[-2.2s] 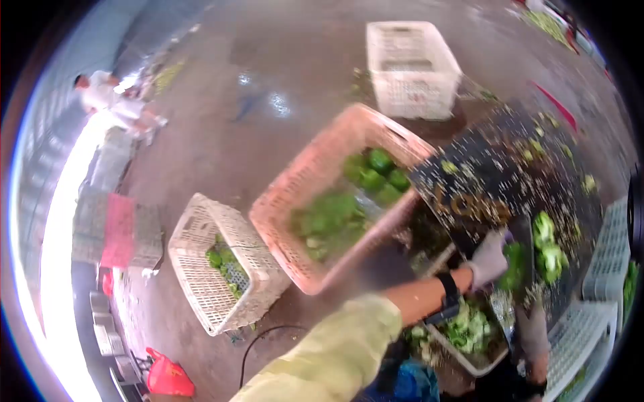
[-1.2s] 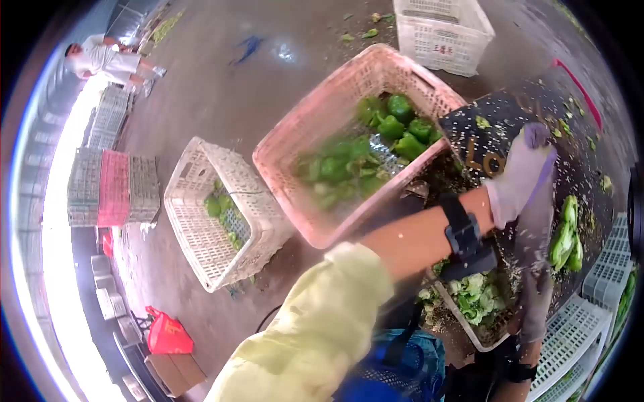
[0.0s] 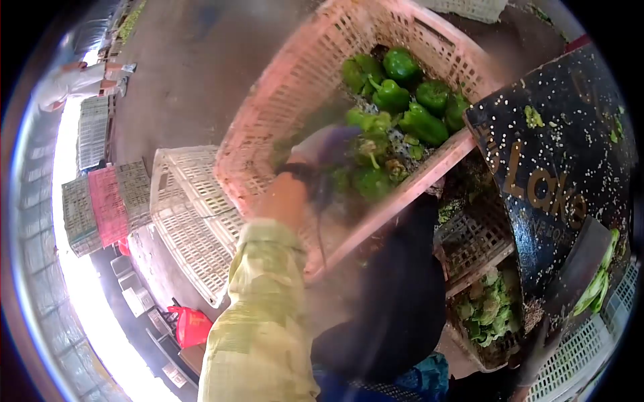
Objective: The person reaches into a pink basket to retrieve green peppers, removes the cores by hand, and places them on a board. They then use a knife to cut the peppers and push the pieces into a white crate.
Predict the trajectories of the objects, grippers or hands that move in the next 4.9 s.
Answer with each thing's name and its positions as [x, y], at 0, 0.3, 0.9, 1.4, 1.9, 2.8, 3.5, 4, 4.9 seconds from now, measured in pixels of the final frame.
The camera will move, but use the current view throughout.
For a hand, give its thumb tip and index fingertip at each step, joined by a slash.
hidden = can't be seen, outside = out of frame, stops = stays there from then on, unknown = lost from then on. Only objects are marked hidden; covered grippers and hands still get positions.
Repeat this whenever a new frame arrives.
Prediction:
cleaver knife: [579, 271] [576, 270] [576, 269] [578, 269] [579, 275] [579, 292] [553, 341] [580, 268] [569, 253]
green bell pepper: [364, 126] [305, 127] hidden hidden hidden hidden hidden hidden hidden
long green bell pepper: [424, 125] [424, 125] [424, 125] [424, 125] [430, 135] [583, 285] [557, 259] [557, 254] [592, 233]
left hand: [358, 138]/[366, 134] [303, 133]/[330, 115] [316, 156]/[317, 133] [380, 119]/[365, 104] [420, 135]/[422, 127] [594, 298]/[595, 255] [560, 256]/[552, 220] [563, 252]/[558, 227] [393, 97]/[397, 83]
right hand: [547, 324]/[558, 315] [547, 316]/[563, 303] [548, 313]/[563, 300] [545, 321]/[556, 312] [542, 324]/[554, 316] [547, 336]/[560, 322] [511, 381]/[525, 372] [546, 320]/[561, 308] [538, 317]/[554, 307]

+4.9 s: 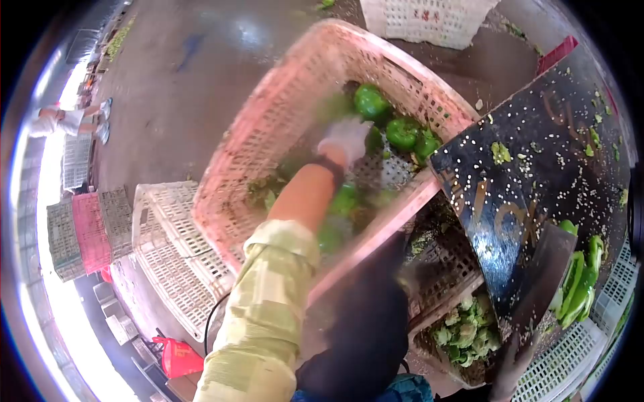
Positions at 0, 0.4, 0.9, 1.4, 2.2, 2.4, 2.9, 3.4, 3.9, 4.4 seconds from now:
cleaver knife: [544, 273] [548, 270] [551, 301] [552, 321] [543, 287] [562, 291] [532, 286] [543, 273] [540, 266] [550, 307]
green bell pepper: [366, 139] [353, 151] [504, 346] [536, 301] [539, 320] [544, 291] [553, 290] hidden hidden hidden
green bell pepper: [404, 133] [404, 133] hidden hidden hidden hidden hidden [400, 130] [367, 147] [527, 272]
left hand: [363, 138]/[367, 122] [368, 157]/[360, 141] [511, 338]/[535, 271] [530, 291]/[531, 256] [535, 305]/[526, 271] [539, 280]/[533, 250] [476, 87]/[469, 89] [404, 143]/[410, 120] [394, 147]/[383, 125] [554, 319]/[551, 256]
right hand: [516, 337]/[532, 325] [518, 334]/[531, 323] [523, 347]/[537, 335] [515, 366]/[529, 354] [511, 340]/[522, 329] [526, 345]/[541, 332] [507, 343]/[524, 330] [507, 339]/[517, 324] [513, 329]/[527, 313] [519, 356]/[533, 344]

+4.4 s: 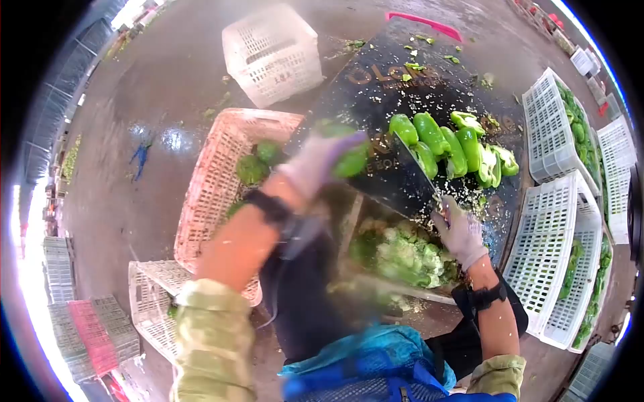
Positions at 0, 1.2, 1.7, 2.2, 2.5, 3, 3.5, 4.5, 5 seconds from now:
cleaver knife: [417, 166] [442, 192] [435, 219] [407, 182] [441, 154] [421, 165] [439, 168] [426, 167] [450, 184]
green bell pepper: [344, 151] [417, 196] [408, 196] [412, 194] [419, 152] hidden hidden hidden hidden
green bell pepper: hidden hidden hidden hidden hidden hidden [297, 171] [261, 159] [406, 189]
left hand: [359, 144]/[347, 131] [414, 221]/[399, 175] [406, 217]/[389, 173] [404, 213]/[389, 174] [418, 173]/[405, 142] [283, 97]/[267, 81] [282, 173]/[282, 157] [243, 139]/[263, 134] [396, 189]/[394, 170]
right hand: [435, 217]/[441, 202] [450, 250]/[460, 238] [456, 278]/[465, 266] [421, 233]/[428, 223] [452, 204]/[461, 188] [431, 207]/[441, 193] [446, 215]/[458, 201] [434, 208]/[448, 194] [456, 232]/[462, 221]

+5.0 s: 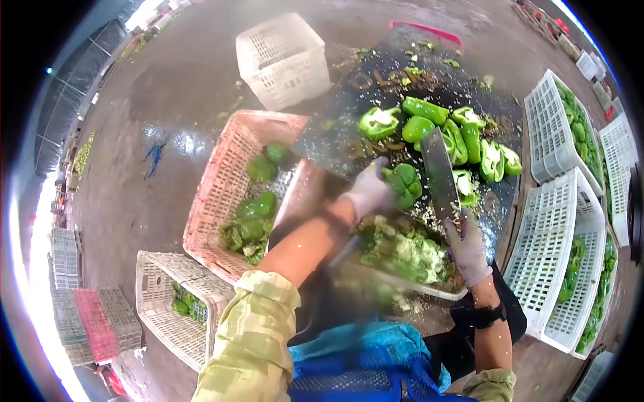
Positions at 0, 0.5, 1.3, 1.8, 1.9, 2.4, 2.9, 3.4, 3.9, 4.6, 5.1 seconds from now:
cleaver knife: [440, 176] [432, 190] [435, 193] [421, 185] [427, 188] [464, 203] [440, 188] [442, 187] [419, 174] [432, 175] [416, 180]
green bell pepper: [277, 154] [277, 154] [277, 154] [277, 154] [277, 154] [283, 154] [283, 170] [301, 190] [257, 155] [405, 177] [404, 179]
left hand: [390, 182]/[389, 165] [393, 181]/[389, 168] [375, 188]/[390, 187] [265, 148]/[263, 141] [271, 153]/[269, 142] [278, 156]/[278, 147] [275, 168]/[271, 160] [300, 189]/[301, 175] [255, 157]/[256, 141] [400, 167]/[378, 159] [396, 174]/[382, 162]
right hand: [446, 221]/[453, 211] [442, 237]/[452, 227] [446, 243]/[455, 227] [433, 225]/[442, 211] [435, 233]/[443, 220] [458, 256]/[464, 250] [445, 241]/[447, 231] [439, 232]/[445, 221] [422, 220]/[432, 210] [439, 221]/[450, 210] [423, 232]/[433, 222]

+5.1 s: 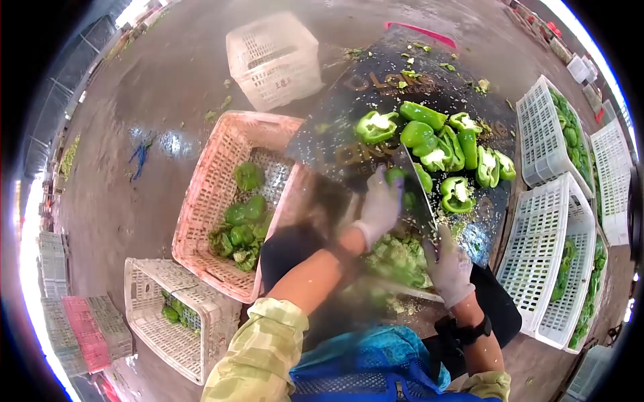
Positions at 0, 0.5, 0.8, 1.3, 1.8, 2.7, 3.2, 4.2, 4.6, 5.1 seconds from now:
cleaver knife: [420, 189] [400, 172] [432, 152] [399, 166] [416, 172] [403, 168] [430, 174] [394, 197] [391, 173] [414, 170]
green bell pepper: [404, 187] [413, 180] [410, 151] hidden hidden hidden hidden hidden hidden hidden
green bell pepper: [249, 176] [249, 176] [249, 176] [249, 176] [253, 176] [238, 196] [348, 176] hidden hidden hidden
green bell pepper: hidden hidden hidden hidden hidden hidden hidden hidden [251, 213] [272, 215]
left hand: [398, 183]/[382, 169] [401, 176]/[382, 166] [400, 153]/[386, 143] [244, 142]/[250, 136] [247, 172]/[239, 161] [213, 189]/[227, 179] [337, 190]/[353, 151] [303, 117]/[302, 112] [237, 217]/[233, 206] [267, 216]/[266, 211]
right hand: [427, 242]/[436, 231] [415, 222]/[424, 196] [444, 196]/[454, 182] [413, 206]/[421, 192] [423, 212]/[433, 200] [414, 211]/[425, 195] [436, 223]/[440, 213] [420, 243]/[427, 228] [408, 209]/[420, 196] [424, 214]/[434, 202]

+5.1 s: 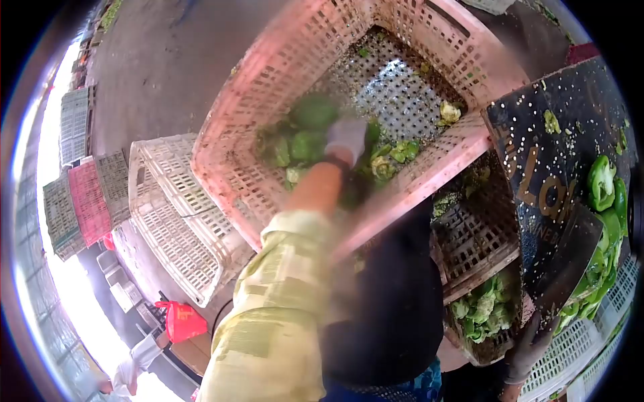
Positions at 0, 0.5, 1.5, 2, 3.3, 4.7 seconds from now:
cleaver knife: [569, 259] [563, 261] [543, 281] [582, 230] [588, 317] [598, 260]
green bell pepper: [364, 136] [386, 72] [571, 153] stops
green bell pepper: hidden hidden hidden [299, 158] [563, 282] [585, 240]
left hand: [359, 138]/[360, 128] [394, 83]/[401, 52] unknown
right hand: [538, 319]/[552, 308] [538, 316]/[553, 304] [521, 335]/[537, 318] [562, 290]/[576, 276] [547, 357]/[559, 341] [570, 307]/[582, 291]

